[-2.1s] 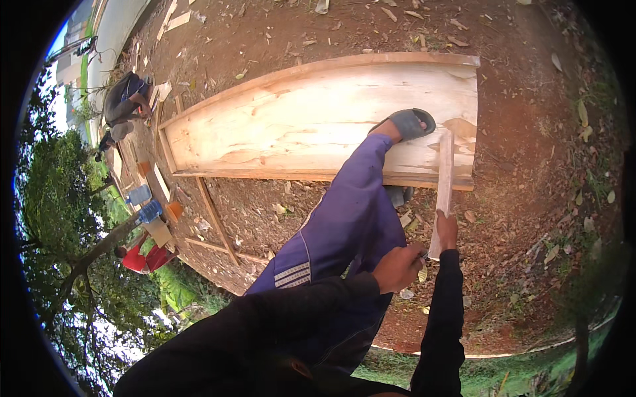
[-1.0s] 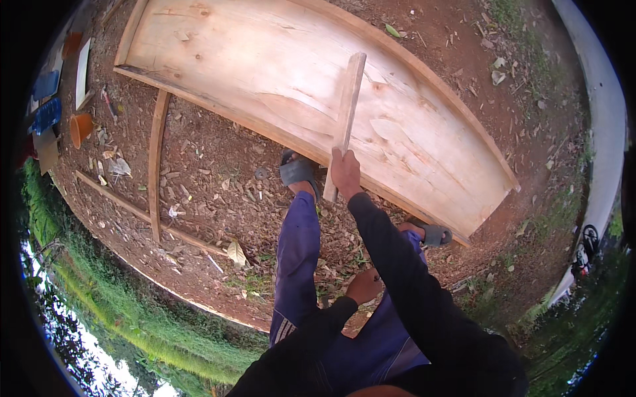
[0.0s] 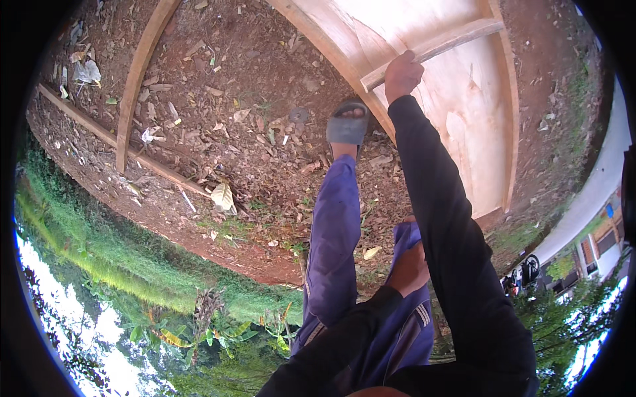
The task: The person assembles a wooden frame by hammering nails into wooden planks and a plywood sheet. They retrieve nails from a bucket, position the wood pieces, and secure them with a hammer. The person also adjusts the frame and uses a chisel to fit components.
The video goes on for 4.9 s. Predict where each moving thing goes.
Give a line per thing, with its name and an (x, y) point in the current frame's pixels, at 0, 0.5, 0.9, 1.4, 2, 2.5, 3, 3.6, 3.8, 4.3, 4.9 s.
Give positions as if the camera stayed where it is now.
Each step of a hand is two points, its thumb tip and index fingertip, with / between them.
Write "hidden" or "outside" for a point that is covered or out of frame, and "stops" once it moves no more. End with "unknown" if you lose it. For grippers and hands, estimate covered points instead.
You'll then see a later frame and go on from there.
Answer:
short wooden batten: (432, 50) (429, 49) (426, 45) (422, 16) (392, 1) outside (402, 1) (449, 127) (461, 128) (442, 119) (454, 114)
small bunch of metal nails: hidden hidden (423, 250) (431, 242) (432, 237) (433, 233) (427, 234) (399, 235) (393, 237) (387, 241) (393, 238)
left hand: (435, 256)/(434, 240) (436, 253)/(432, 243) (429, 250)/(426, 246) (437, 244)/(433, 241) (452, 235)/(448, 220) (445, 229)/(441, 225) (435, 235)/(433, 227) (406, 237)/(400, 236) (401, 240)/(395, 238) (394, 245)/(388, 244) (400, 241)/(396, 241)
right hand: (403, 50)/(404, 66) (417, 45)/(413, 50) (414, 43)/(414, 43) (411, 12)/(409, 16) outside/(377, 6) outside outside/(390, 8) (438, 127)/(429, 127) (451, 126)/(441, 128) (445, 116)/(442, 116) (447, 116)/(442, 124)

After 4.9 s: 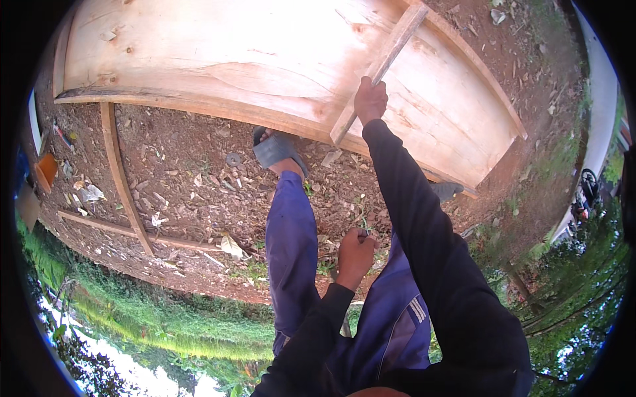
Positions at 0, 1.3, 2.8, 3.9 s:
short wooden batten: (380, 69) (114, 31) stops
left hand: (371, 235)/(369, 236) (312, 313)/(307, 306) (82, 310)/(88, 306) (59, 327)/(67, 328)
right hand: (366, 77)/(374, 87) (250, 279)/(278, 248) (69, 323)/(77, 324) unknown

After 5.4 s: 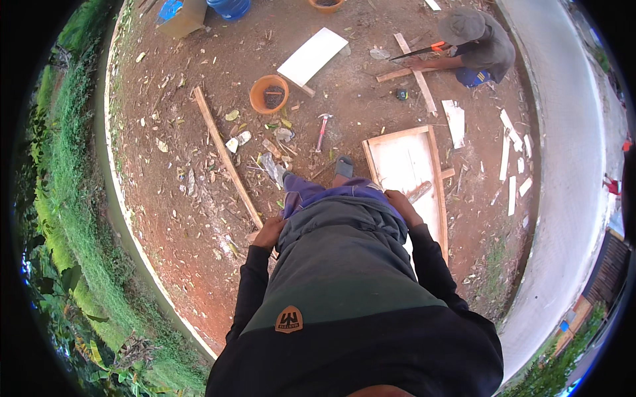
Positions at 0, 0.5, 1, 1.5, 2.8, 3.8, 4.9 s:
small bunch of metal nails: hidden hidden (276, 159) hidden (278, 116) hidden (284, 117)
crumpled dirty plastic cup: (284, 134) (284, 134) (284, 134) (288, 133) (273, 143) stops
left hand: (288, 221)/(293, 225) (309, 258)/(303, 264) (280, 158)/(276, 163) (288, 135)/(283, 128) (283, 116)/(281, 120) (288, 117)/(286, 124) (289, 119)/(288, 121)
right hand: (381, 196)/(383, 200) (384, 253)/(389, 254) (392, 231)/(393, 237) (328, 150)/(328, 141) (336, 163)/(334, 155) stops

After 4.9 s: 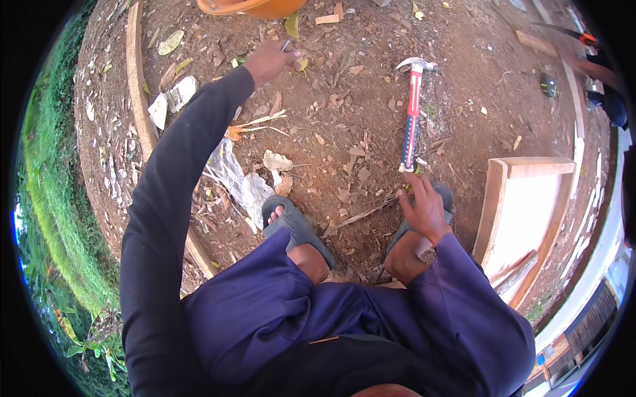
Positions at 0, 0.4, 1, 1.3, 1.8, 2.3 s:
red and blue claw hammer: (412, 111) (412, 111) (424, 105) (440, 124) (461, 131) (425, 144)
small bunch of metal nails: (285, 46) (259, 60) (267, 82) (272, 93) (278, 109) (279, 93)
left hand: (299, 52)/(294, 59) (272, 65)/(266, 75) (257, 105)/(257, 109) (259, 100)/(258, 100) (274, 122)/(269, 121) (285, 102)/(277, 96)
right hand: (403, 193)/(407, 175) (406, 157)/(420, 135) (420, 136)/(426, 132) (423, 153)/(423, 152) (433, 154)/(437, 161) (415, 176)/(423, 181)

